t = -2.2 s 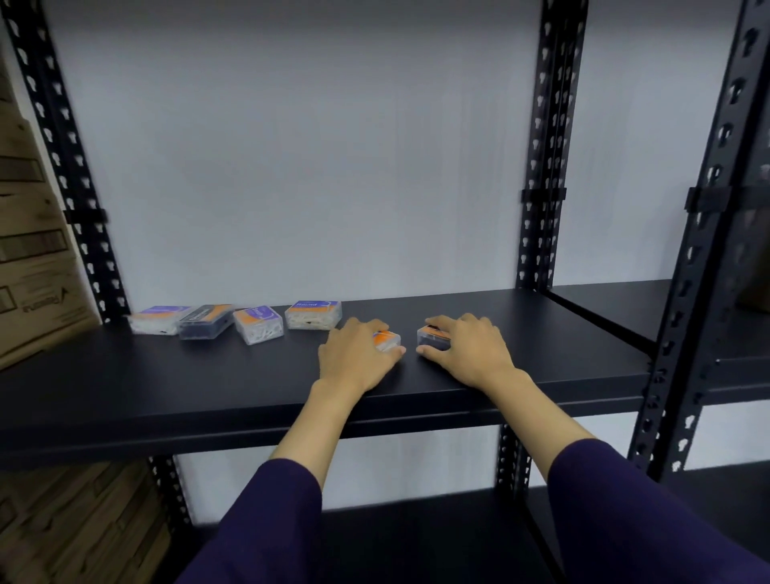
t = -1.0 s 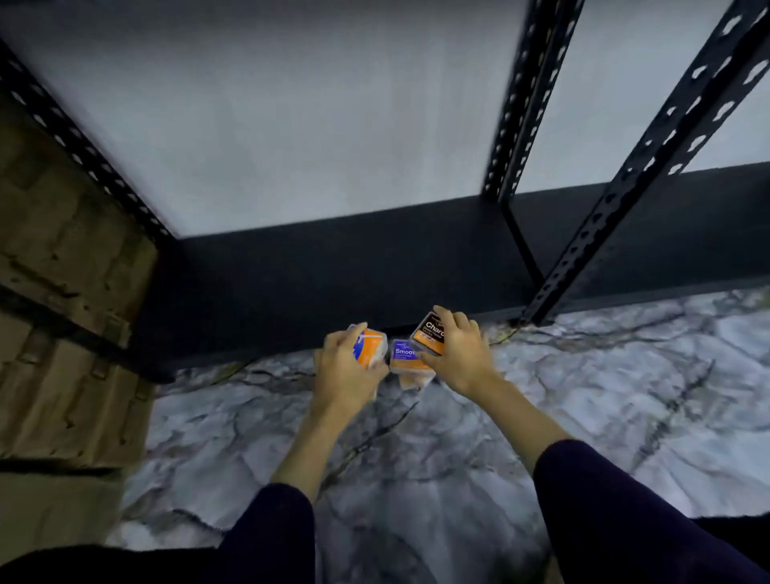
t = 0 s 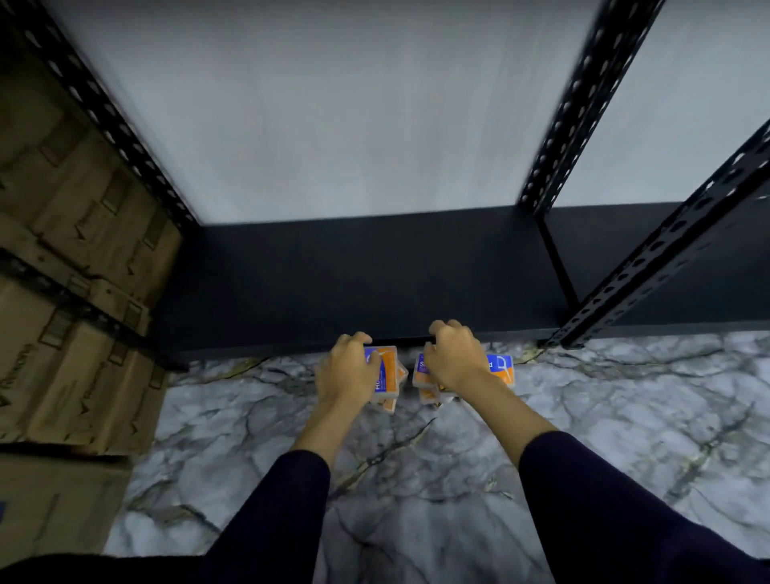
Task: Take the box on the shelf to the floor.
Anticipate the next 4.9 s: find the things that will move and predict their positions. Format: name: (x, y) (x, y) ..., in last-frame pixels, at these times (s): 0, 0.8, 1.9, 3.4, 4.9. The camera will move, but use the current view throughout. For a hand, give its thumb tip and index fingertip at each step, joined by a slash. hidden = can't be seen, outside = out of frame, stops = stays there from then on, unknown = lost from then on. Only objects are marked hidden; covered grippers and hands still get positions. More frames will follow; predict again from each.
black and orange Charcoal box: (440, 371) hidden hidden (492, 484) hidden
purple and orange Smooth box: outside outside outside outside (458, 355)
blue and orange Round box: outside outside outside outside (496, 352)
left hand: (372, 345)/(367, 336) outside outside outside (471, 350)/(435, 316)
right hand: (431, 341)/(434, 331) outside outside outside (499, 354)/(512, 338)

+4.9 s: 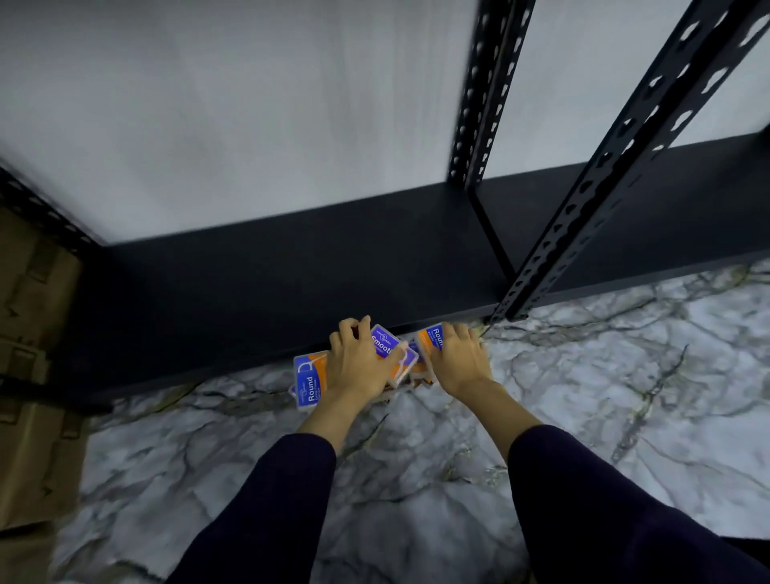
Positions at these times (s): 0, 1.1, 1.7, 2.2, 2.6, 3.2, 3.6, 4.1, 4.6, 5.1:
purple and orange Smooth box: (391, 352) hidden hidden hidden hidden hidden hidden (376, 357) stops
blue and orange Round box: (432, 341) hidden hidden hidden hidden hidden hidden hidden (443, 362) (443, 362)
purple and orange Smooth box: outside outside outside outside outside hidden outside hidden (247, 290) (321, 369)
black and orange Charcoal box: outside outside outside outside outside hidden outside hidden (336, 255) (417, 326)

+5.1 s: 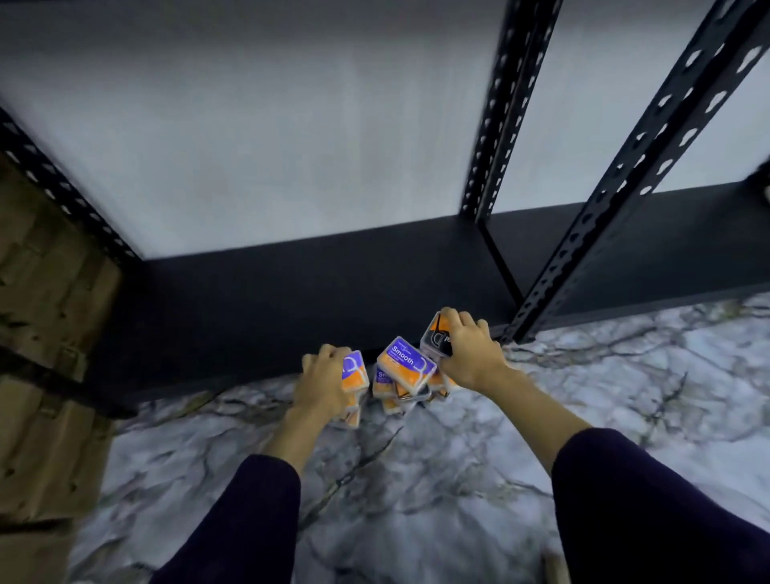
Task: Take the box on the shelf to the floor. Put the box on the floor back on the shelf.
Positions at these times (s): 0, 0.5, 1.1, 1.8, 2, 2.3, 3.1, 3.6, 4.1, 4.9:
purple and orange Smooth box: (405, 364) (405, 364) (415, 362) (390, 324) (366, 268) outside outside outside outside outside
black and orange Charcoal box: (438, 336) (452, 350) (460, 354) (459, 323) (446, 260) outside outside outside stops
left hand: (351, 392)/(347, 348) (373, 375)/(353, 336) (409, 384)/(416, 336) (403, 338)/(384, 297) (382, 287)/(363, 240) outside outside outside outside (289, 136)/(282, 112)
right hand: (440, 357)/(446, 312) (445, 366)/(456, 330) (446, 356)/(470, 317) (432, 316)/(467, 297) (429, 240)/(452, 214) outside outside outside outside (382, 120)/(383, 67)

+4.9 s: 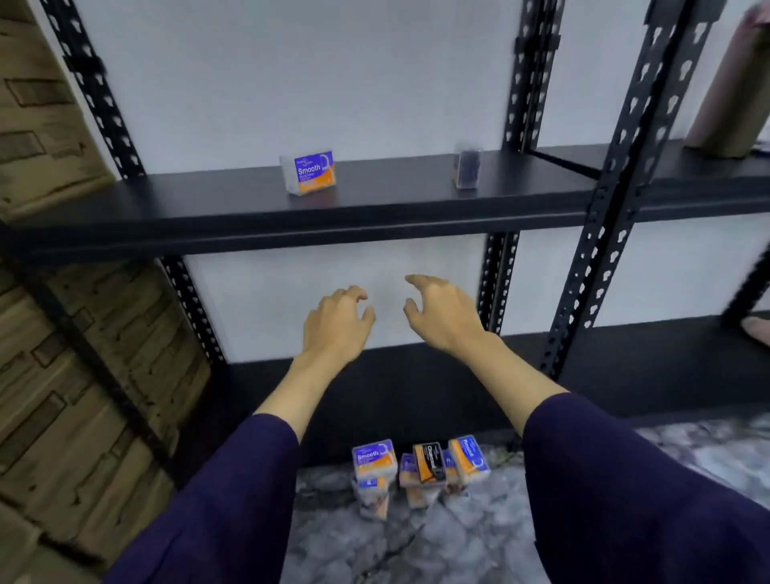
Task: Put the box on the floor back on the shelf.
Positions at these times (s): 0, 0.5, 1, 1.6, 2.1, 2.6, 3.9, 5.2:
black and orange Charcoal box: (430, 462) (430, 462) (426, 455) (383, 334) (340, 190) (391, 171) (421, 165) (421, 165)
purple and orange Smooth box: (374, 459) (374, 459) (380, 455) (324, 352) (253, 188) (268, 176) (277, 175) (277, 175)
left hand: (368, 302)/(363, 289) (393, 444)/(382, 426) (384, 474)/(381, 434) (342, 360)/(322, 334) (274, 190)/(252, 157) (278, 193)/(250, 165) (288, 178)/(258, 143) (394, 362)/(386, 354)
right hand: (409, 296)/(410, 272) (426, 448)/(429, 428) (414, 476)/(424, 445) (366, 329)/(385, 302) (324, 180)/(349, 161) (384, 159)/(402, 142) (371, 180)/(369, 186) (430, 371)/(434, 359)

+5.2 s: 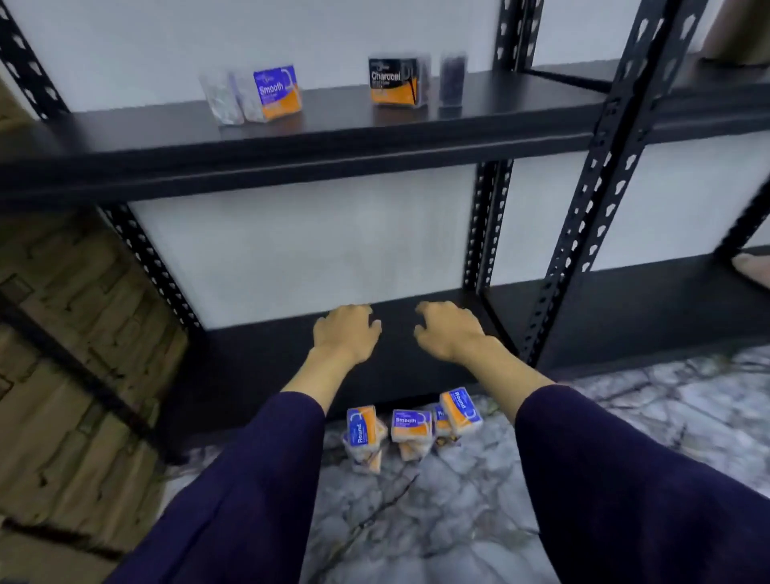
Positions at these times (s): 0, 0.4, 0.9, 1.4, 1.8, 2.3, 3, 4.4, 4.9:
blue and orange Round box: (362, 427) (362, 427) (366, 422) (337, 350) (236, 215) (145, 75) (111, 92) (70, 113) (70, 113)
purple and orange Smooth box: (411, 424) (411, 424) (405, 427) (383, 352) (337, 221) (297, 70) (280, 80) (280, 92) (280, 92)
left hand: (377, 317)/(368, 309) (373, 400)/(364, 389) (387, 432)/(346, 420) (351, 372)/(327, 344) (277, 246)/(231, 191) (158, 101)/(115, 32) (121, 105)/(73, 48) (100, 107)/(102, 106) (368, 297)/(364, 290)
right hand: (418, 324)/(421, 311) (417, 405)/(412, 394) (408, 443)/(408, 410) (378, 375)/(391, 337) (305, 248)/(345, 200) (303, 76)/(317, 50) (231, 106)/(234, 91) (229, 140)/(239, 142) (422, 295)/(425, 284)

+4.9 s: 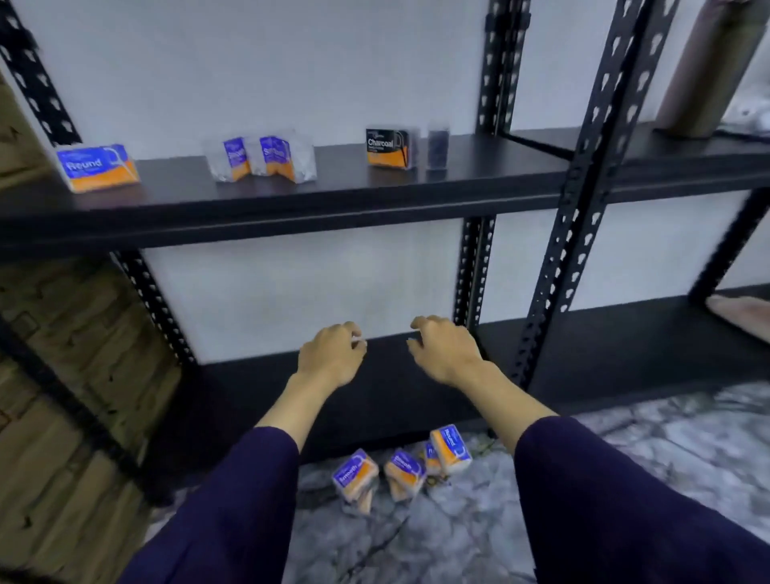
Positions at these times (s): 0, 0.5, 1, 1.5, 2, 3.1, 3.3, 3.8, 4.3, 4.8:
blue and orange Round box: (450, 447) (450, 447) (442, 440) (414, 343) (395, 197) (366, 152) (346, 153) (341, 151) (263, 95) (111, 139)
purple and orange Smooth box: (355, 473) (361, 468) (367, 464) (364, 352) (292, 198) (222, 156) (222, 157) (240, 152) (223, 125) (223, 125)
left hand: (362, 337)/(358, 330) (387, 442)/(380, 434) (369, 482)/(354, 449) (376, 372)/(355, 338) (321, 223)/(289, 169) (235, 171)/(211, 148) (238, 175)/(212, 148) (248, 172)/(224, 131) (236, 75)/(217, 44) (115, 130)/(95, 116)
right hand: (412, 335)/(415, 325) (438, 432)/(443, 423) (431, 452)/(440, 423) (401, 359)/(420, 315) (375, 197)/(415, 164) (366, 167)/(377, 132) (346, 171)/(358, 133) (341, 169)/(354, 125) (282, 105)/(294, 96) (309, 178)/(336, 184)

